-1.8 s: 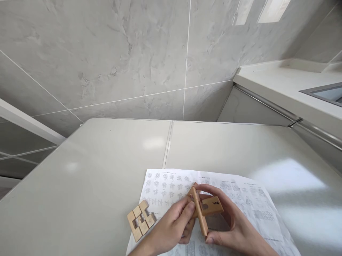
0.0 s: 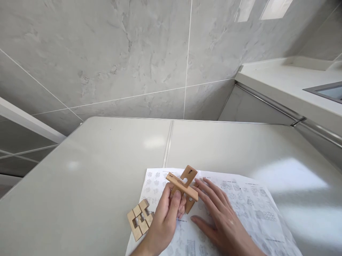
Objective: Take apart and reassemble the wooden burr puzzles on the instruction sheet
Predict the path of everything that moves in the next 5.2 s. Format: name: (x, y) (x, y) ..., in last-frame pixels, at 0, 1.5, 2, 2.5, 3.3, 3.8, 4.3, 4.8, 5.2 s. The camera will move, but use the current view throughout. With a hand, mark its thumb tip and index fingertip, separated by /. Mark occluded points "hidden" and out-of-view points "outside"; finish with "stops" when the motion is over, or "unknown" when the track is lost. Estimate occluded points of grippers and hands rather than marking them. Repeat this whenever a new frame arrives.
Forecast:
flat brown wooden puzzle slat marked 3: (186, 179) (197, 190) (205, 190) (206, 191) (206, 191) (204, 192) stops
flat brown slotted wooden puzzle slat: (183, 187) (189, 196) hidden hidden hidden (194, 196) (194, 196) (195, 195) (199, 192)
flat brown notched puzzle slat marked 1: (190, 204) (218, 187) (201, 204) (200, 203) (199, 201) (197, 198) (197, 197) (197, 195) (200, 193)
left hand: (179, 189)/(186, 197) (187, 198)/(193, 204) (191, 203)/(198, 205) (191, 204)/(196, 212) (191, 205)/(196, 211) (188, 202)/(193, 206) (188, 202)/(192, 207) (190, 204)/(192, 209) (191, 203)/(192, 208)
right hand: (196, 211)/(192, 188) (225, 195)/(215, 202) (206, 216)/(209, 234) (204, 214)/(211, 236) (201, 210)/(207, 231) (200, 203)/(205, 223) (200, 200)/(205, 222) (202, 199)/(205, 220) (206, 197)/(208, 218)

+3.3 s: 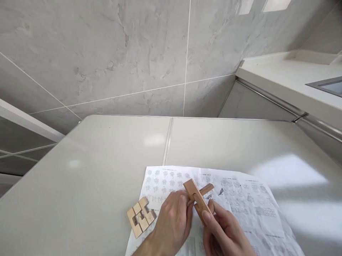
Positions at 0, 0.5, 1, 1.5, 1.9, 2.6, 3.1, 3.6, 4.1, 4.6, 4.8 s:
flat brown wooden puzzle slat marked 3: (205, 189) (203, 189) (202, 189) (200, 189) (201, 189) (222, 173) (254, 170) (252, 170) stops
flat brown slotted wooden puzzle slat: hidden (193, 194) (193, 194) (194, 193) (198, 190) (221, 173) (250, 168) stops
flat brown notched puzzle slat marked 1: (198, 199) (197, 196) (196, 195) (196, 193) (199, 191) (222, 174) (253, 171) (251, 171) (254, 172) stops
left hand: (190, 203)/(196, 209) (187, 200)/(193, 204) (187, 200)/(191, 205) (189, 201)/(192, 206) (190, 201)/(191, 206) (193, 204)/(196, 199) (191, 208)/(198, 204) (191, 209)/(198, 206) (192, 208)/(199, 206) (192, 217)/(201, 215) (169, 217)/(177, 210)
right hand: (201, 208)/(207, 228) (199, 201)/(204, 220) (199, 198)/(205, 219) (201, 197)/(205, 218) (205, 195)/(208, 216) (228, 180)/(231, 196) (264, 174)/(271, 190) (260, 176)/(277, 193) (283, 175)/(283, 189) (203, 202)/(212, 220) (202, 202)/(213, 220)

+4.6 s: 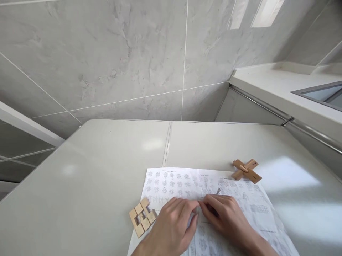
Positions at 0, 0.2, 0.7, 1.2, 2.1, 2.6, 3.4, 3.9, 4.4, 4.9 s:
pale wooden block burr puzzle: (142, 217) (142, 217) (144, 217) (192, 203) (194, 196) (192, 191) (194, 197) (196, 201) stops
left hand: (193, 214)/(201, 212) (171, 215)/(179, 207) (152, 217)/(141, 200) (199, 214)/(193, 187) (199, 215)/(190, 184) (197, 208)/(189, 180) (199, 216)/(193, 187) (205, 225)/(196, 190) stops
right hand: (203, 201)/(211, 217) (202, 201)/(212, 217) (202, 200)/(212, 216) (207, 189)/(219, 206) (205, 201)/(208, 206) (202, 204)/(206, 204) (208, 204)/(201, 197) (208, 203)/(201, 197) (209, 202)/(203, 197) (206, 201)/(203, 194)

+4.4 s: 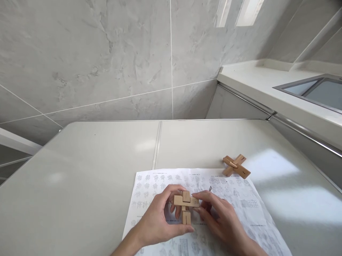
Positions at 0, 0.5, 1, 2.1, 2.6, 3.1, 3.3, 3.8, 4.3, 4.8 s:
pale wooden block burr puzzle: (186, 207) (185, 205) (175, 189) (181, 196) (184, 200) (187, 203) (187, 204) (187, 208) (188, 210) (192, 193)
pale notched wooden block: (186, 202) (185, 200) (174, 184) (180, 191) (182, 194) (185, 198) (186, 197) (188, 204) (189, 208) (192, 192)
pale notched wooden block marked 2: hidden hidden (185, 203) (192, 200) (192, 203) (191, 206) (190, 206) (189, 210) (190, 218) (196, 196)
left hand: (197, 232)/(188, 196) (197, 231)/(187, 196) (184, 202)/(172, 179) (190, 211)/(182, 186) (192, 217)/(186, 189) (195, 221)/(190, 191) (196, 223)/(188, 192) (196, 240)/(189, 196) (192, 233)/(193, 200) (189, 215)/(184, 182)
right hand: (201, 205)/(193, 200) (197, 204)/(194, 197) (189, 216)/(188, 210) (196, 203)/(193, 199) (199, 205)/(192, 201) (199, 209)/(190, 203) (198, 210)/(190, 203) (195, 210)/(192, 209) (194, 211)/(202, 225) (199, 193)/(201, 214)

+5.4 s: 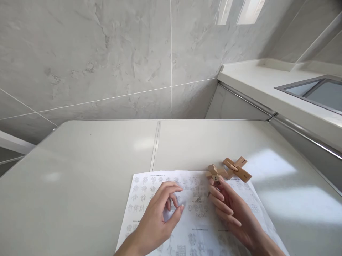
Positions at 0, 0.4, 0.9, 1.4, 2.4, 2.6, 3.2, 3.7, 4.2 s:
right hand: (219, 177)/(213, 186) (221, 180)/(214, 186) (203, 190)/(205, 203) stops

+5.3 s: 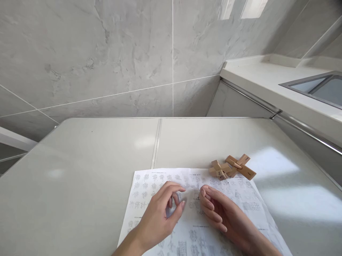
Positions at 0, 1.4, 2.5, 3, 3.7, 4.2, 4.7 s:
flat brown wooden puzzle slat marked 3: (239, 164) (239, 164) (240, 164) (241, 164) (245, 172) (204, 220) (190, 231)
flat brown slotted wooden puzzle slat: (237, 165) (237, 165) (236, 164) (234, 164) (237, 164) (202, 224) (188, 233)
flat brown notched puzzle slat marked 1: (242, 169) (242, 169) (241, 168) (242, 167) (242, 171) (203, 215) (187, 222)
left hand: (183, 201)/(189, 192) (182, 201)/(188, 194) (182, 202)/(188, 197) (182, 202)/(188, 197) (182, 203)/(188, 198) outside/(193, 196) outside/(188, 194)
right hand: (204, 188)/(207, 201) (260, 170)/(257, 194) (251, 171)/(259, 187) (250, 171)/(259, 189) (227, 181)/(229, 201) unknown

